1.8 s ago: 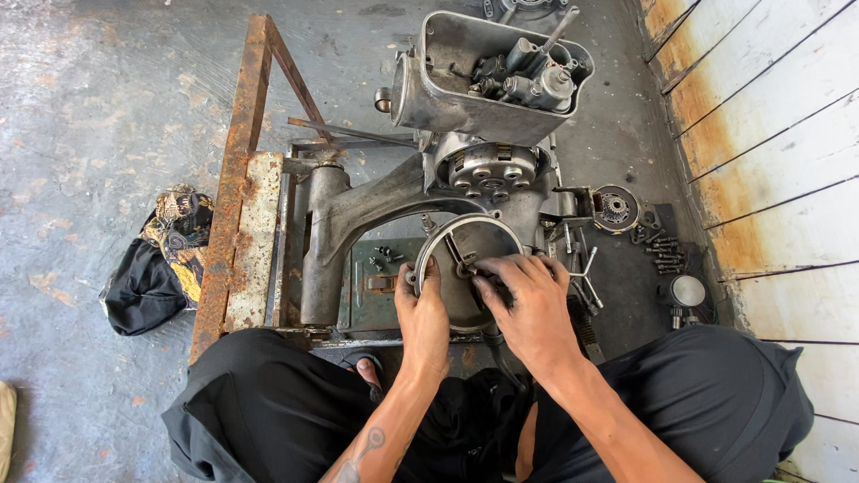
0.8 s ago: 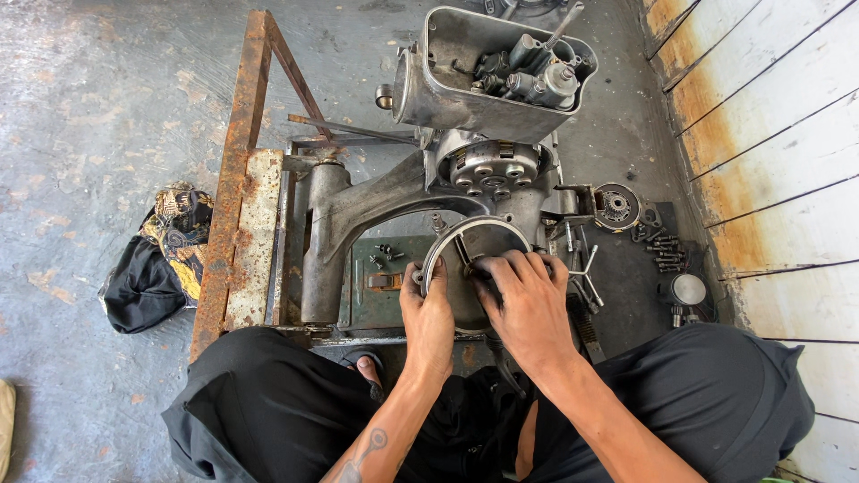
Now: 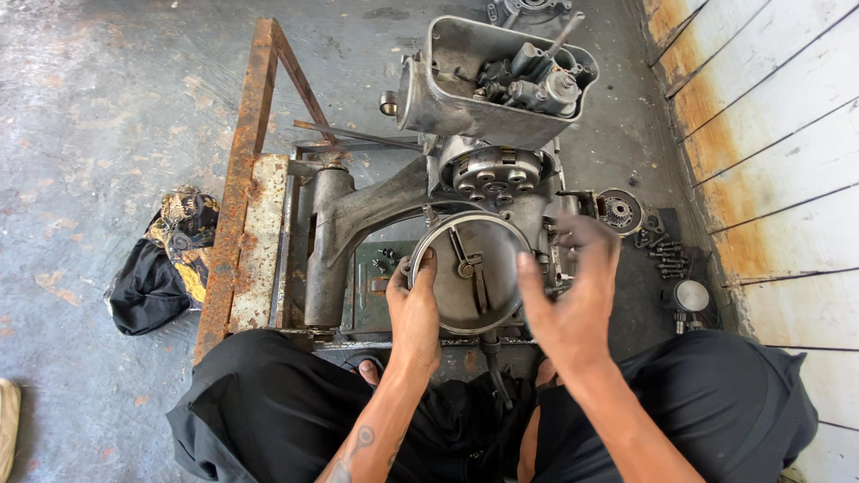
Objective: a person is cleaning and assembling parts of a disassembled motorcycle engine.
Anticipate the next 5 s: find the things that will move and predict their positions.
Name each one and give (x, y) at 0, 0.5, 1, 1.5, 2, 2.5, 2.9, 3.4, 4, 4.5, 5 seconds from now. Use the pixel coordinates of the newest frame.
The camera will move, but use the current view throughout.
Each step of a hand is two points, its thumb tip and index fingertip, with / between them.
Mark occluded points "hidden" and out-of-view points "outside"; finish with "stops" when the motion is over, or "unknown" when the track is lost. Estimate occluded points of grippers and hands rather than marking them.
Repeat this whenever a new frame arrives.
round metal clutch cover: (470, 271) (483, 278) (487, 280) (487, 283) (491, 286) (450, 258) (450, 261) (447, 262) (478, 284) (489, 295) (485, 292)
left hand: (431, 251)/(430, 277) (498, 275)/(441, 248) (497, 279)/(463, 258) (504, 285)/(470, 257) (506, 288)/(481, 266) (449, 260)/(429, 244) (450, 259)/(436, 250) (446, 258)/(430, 241) (477, 277)/(464, 264) (497, 290)/(476, 273) (498, 293)/(468, 268)
right hand: (528, 250)/(550, 219) (487, 280)/(522, 245) (487, 279)/(533, 251) (489, 278)/(532, 256) (491, 282)/(535, 257) (491, 339)/(534, 287) (472, 399)/(487, 309) (479, 396)/(478, 315) (505, 307)/(556, 274) (490, 294)/(539, 277) (489, 286)/(531, 262)

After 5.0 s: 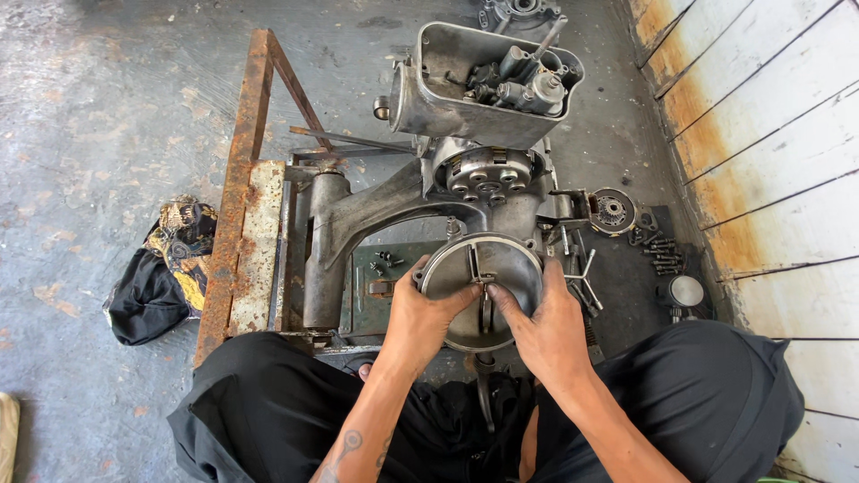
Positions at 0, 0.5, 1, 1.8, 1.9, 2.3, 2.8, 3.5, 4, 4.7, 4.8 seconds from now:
round metal clutch cover: (483, 290) (446, 263) (464, 273) (490, 291) (490, 289) (467, 269) (470, 277) (473, 279) (483, 265) (432, 322) (428, 331)
left hand: (496, 290)/(467, 268) (440, 259)/(426, 243) (463, 267)/(446, 247) (499, 287)/(451, 256) (494, 287)/(453, 255) (479, 268)/(451, 248) (469, 261)/(450, 247) (431, 245)/(431, 228) (457, 244)/(455, 247) (395, 294)/(407, 329) (391, 300)/(403, 339)
right hand: (487, 283)/(528, 261) (467, 384)/(462, 341) (466, 377)/(486, 307) (485, 289)/(535, 260) (488, 287)/(534, 262) (474, 284)/(511, 253) (492, 286)/(504, 279) (519, 282)/(514, 307) (520, 271)/(521, 303) (521, 346)/(532, 359) (499, 370)/(525, 377)

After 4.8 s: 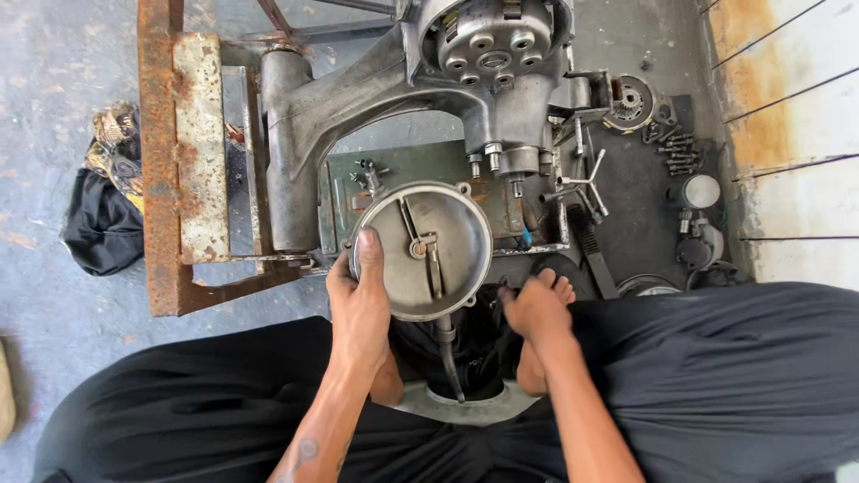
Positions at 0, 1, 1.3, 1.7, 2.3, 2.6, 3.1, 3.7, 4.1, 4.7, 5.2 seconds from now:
round metal clutch cover: (423, 251) (429, 253) (440, 248) (446, 246) (461, 233) (437, 233) (435, 231) (422, 216) (423, 214) (416, 216) (424, 214)
black cleaning rag: (472, 342) (490, 260) (477, 312) (470, 279) (493, 264) (485, 314) (487, 311) (487, 300) stops
left hand: (375, 217)/(393, 262) (397, 232)/(404, 259) (395, 229)/(405, 245) (397, 229)/(409, 238) (427, 221)/(421, 214) (385, 212)/(400, 210) (373, 209)/(392, 200) (352, 203)/(373, 192) (359, 200)/(377, 190) (414, 214)/(379, 199) (423, 214)/(384, 198)
right hand: (499, 284)/(525, 289) (443, 324)/(456, 321) (505, 313)/(477, 288) (445, 326)/(441, 309) (454, 330)/(455, 280) (521, 297)/(496, 281) (520, 301)/(492, 303) (457, 346)/(469, 353) (455, 343)/(455, 340) (459, 351)/(469, 358) (458, 360)/(470, 330)

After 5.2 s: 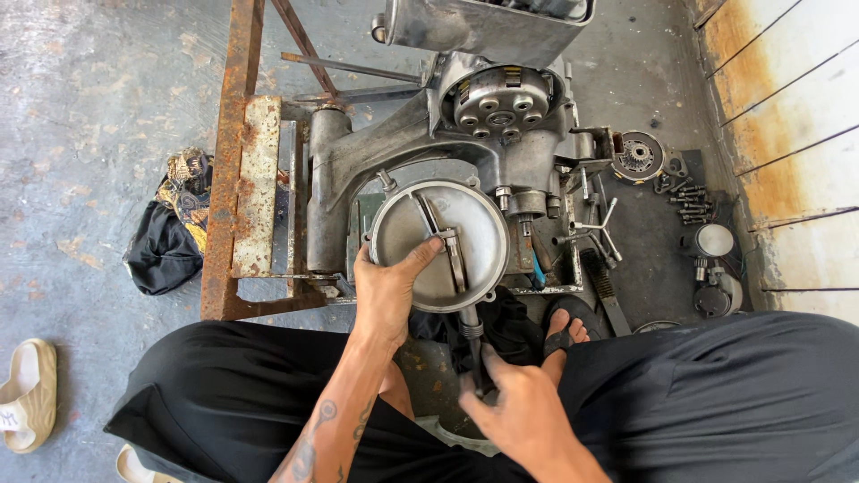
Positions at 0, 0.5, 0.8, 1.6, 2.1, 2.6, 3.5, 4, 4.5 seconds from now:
left hand: (437, 242)/(405, 229) (426, 238)/(411, 228) (421, 235)/(382, 233) (437, 244)/(416, 230) (430, 245)/(411, 227) (431, 241)/(409, 227) (432, 240)/(409, 231) (422, 237)/(399, 226) (425, 240)/(407, 226)
right hand: (465, 384)/(479, 357) (468, 384)/(450, 391) (461, 376)/(459, 371) (465, 389)/(473, 378) (465, 393)/(447, 374) (456, 380)/(471, 368) (462, 396)/(464, 373) (460, 385)/(461, 373) (471, 389)/(455, 385)

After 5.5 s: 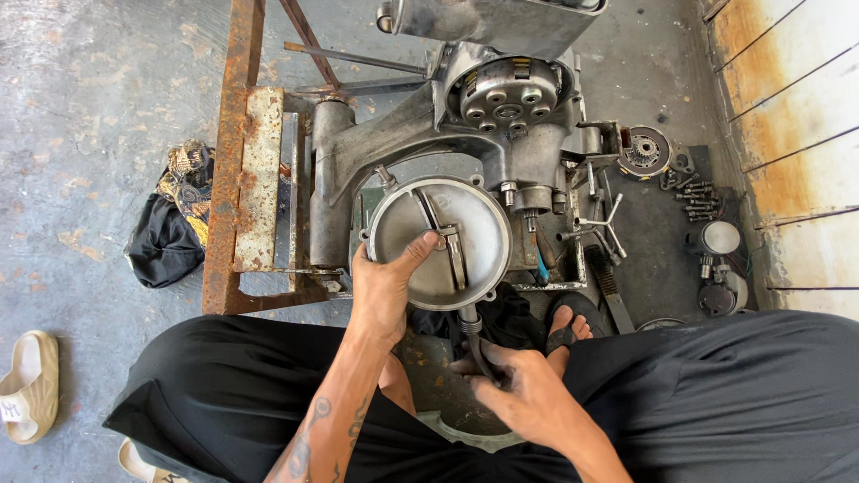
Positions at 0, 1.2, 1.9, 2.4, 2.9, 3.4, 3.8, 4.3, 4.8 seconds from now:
round metal clutch cover: (439, 243) (457, 246) (465, 247) (507, 247) (451, 262) (447, 259) (460, 276) (465, 270) (469, 265)
wire brush: (609, 290) (609, 290) (609, 290) (609, 290) (609, 290) (609, 290) (609, 290) (618, 286) (739, 291)
left hand: (432, 237)/(407, 223) (429, 241)/(424, 232) (437, 241)/(437, 232) (414, 227)/(416, 224) (407, 213)/(429, 241) (386, 221)/(404, 256) (390, 223)/(412, 260) (402, 218)/(421, 257) (407, 230)/(427, 259)
right hand: (473, 381)/(453, 373) (475, 364)/(465, 352) (443, 319)/(448, 301) (572, 292)/(560, 277) (530, 289)/(517, 301) (504, 350)/(512, 344) (616, 306)/(648, 300) (603, 310)/(618, 316) (572, 365)/(600, 316)

